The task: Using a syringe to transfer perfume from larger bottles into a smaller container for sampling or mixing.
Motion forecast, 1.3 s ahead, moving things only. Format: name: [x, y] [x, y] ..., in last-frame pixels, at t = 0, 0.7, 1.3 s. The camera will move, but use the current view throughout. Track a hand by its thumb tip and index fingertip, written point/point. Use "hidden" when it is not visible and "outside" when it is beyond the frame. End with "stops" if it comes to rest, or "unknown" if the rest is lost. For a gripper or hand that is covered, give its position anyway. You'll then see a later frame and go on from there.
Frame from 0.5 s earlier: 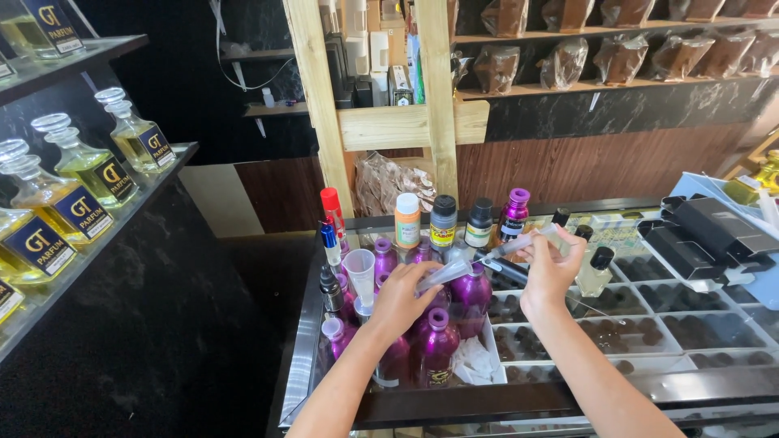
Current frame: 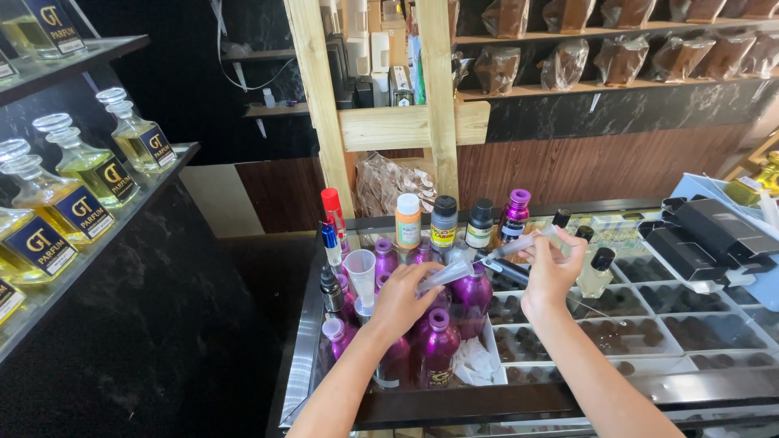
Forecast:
clear plastic syringe: [520, 242] [518, 244] [549, 235]
right hand: [536, 237]/[557, 229] [538, 237]/[556, 232] [570, 229]/[583, 230]

